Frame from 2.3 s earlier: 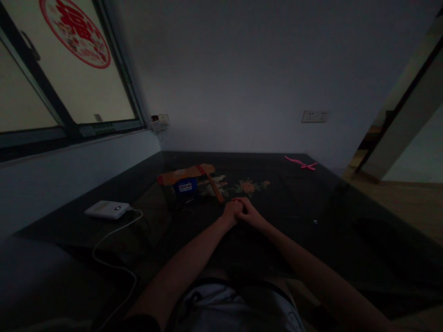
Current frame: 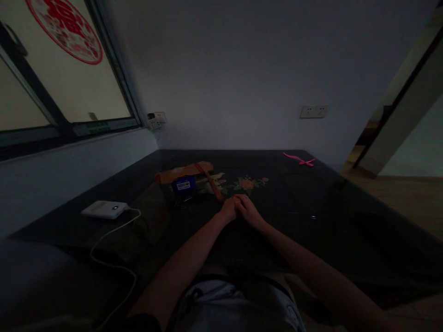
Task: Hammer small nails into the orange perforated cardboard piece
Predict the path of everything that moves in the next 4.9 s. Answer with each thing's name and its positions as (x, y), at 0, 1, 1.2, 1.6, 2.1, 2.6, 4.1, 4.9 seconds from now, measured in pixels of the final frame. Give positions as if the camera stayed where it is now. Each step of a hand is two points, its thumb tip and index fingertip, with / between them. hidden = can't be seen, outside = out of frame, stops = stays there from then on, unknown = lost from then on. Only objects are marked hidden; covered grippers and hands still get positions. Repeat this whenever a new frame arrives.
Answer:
wooden-handled hammer: (211, 182) (211, 182) (211, 182) (211, 182) (211, 182) (208, 177) (297, 209) (308, 215)
orange perforated cardboard: (184, 172) (184, 172) (184, 172) (184, 172) (185, 172) (185, 171) (207, 172) (256, 195)
small blue box: (184, 185) (184, 185) (184, 185) (184, 185) (184, 185) (184, 185) (208, 185) (250, 216)
left hand: (246, 209)/(244, 205) (245, 211)/(242, 206) (242, 212)/(239, 208) (195, 169)/(193, 164) (192, 179)/(189, 167) (192, 179)/(189, 167) (214, 181)/(210, 167) (260, 213)/(255, 186)
right hand: (232, 203)/(231, 197) (234, 200)/(232, 195) (234, 200)/(232, 196) (232, 204)/(231, 201) (227, 206)/(226, 202) (210, 190)/(212, 184) (301, 226)/(304, 220) (309, 232)/(309, 220)

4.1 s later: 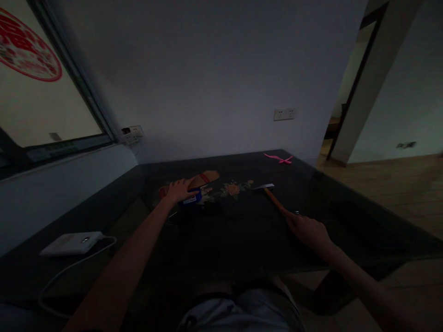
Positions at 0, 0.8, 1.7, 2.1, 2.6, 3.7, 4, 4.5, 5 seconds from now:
wooden-handled hammer: (280, 207) (290, 212) (293, 218) stops
orange perforated cardboard: (190, 183) (240, 200) stops
small blue box: (192, 197) (236, 223) (234, 218) stops
left hand: (199, 192)/(194, 178) (246, 218)/(238, 191) (182, 219)/(182, 208) (188, 232)/(191, 216) (209, 254)/(218, 231) (237, 247)/(245, 243) (236, 247)/(241, 243) (220, 253)/(228, 249) (220, 252)/(227, 250)
right hand: (287, 224)/(288, 217) (294, 228)/(293, 217) (269, 227)/(265, 217) (263, 232)/(260, 225) (262, 234)/(259, 226) (259, 233)/(256, 227) (258, 234)/(256, 225) (245, 214)/(243, 207) unknown

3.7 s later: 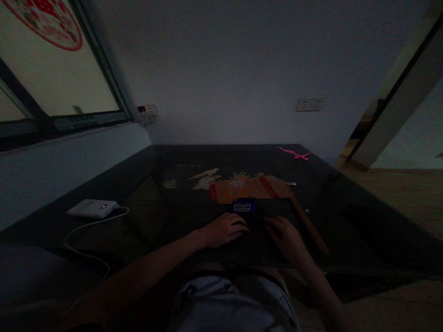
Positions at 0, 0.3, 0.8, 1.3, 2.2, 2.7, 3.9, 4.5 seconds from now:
left hand: (241, 235)/(249, 232) (240, 234)/(245, 232) (224, 238)/(232, 235) (224, 237)/(230, 236) (212, 235)/(213, 233) (214, 228)/(215, 229) (210, 211)/(214, 213) (210, 210)/(214, 212)
right hand: (265, 226)/(263, 219) (264, 226)/(262, 217) (252, 205)/(251, 198) unknown

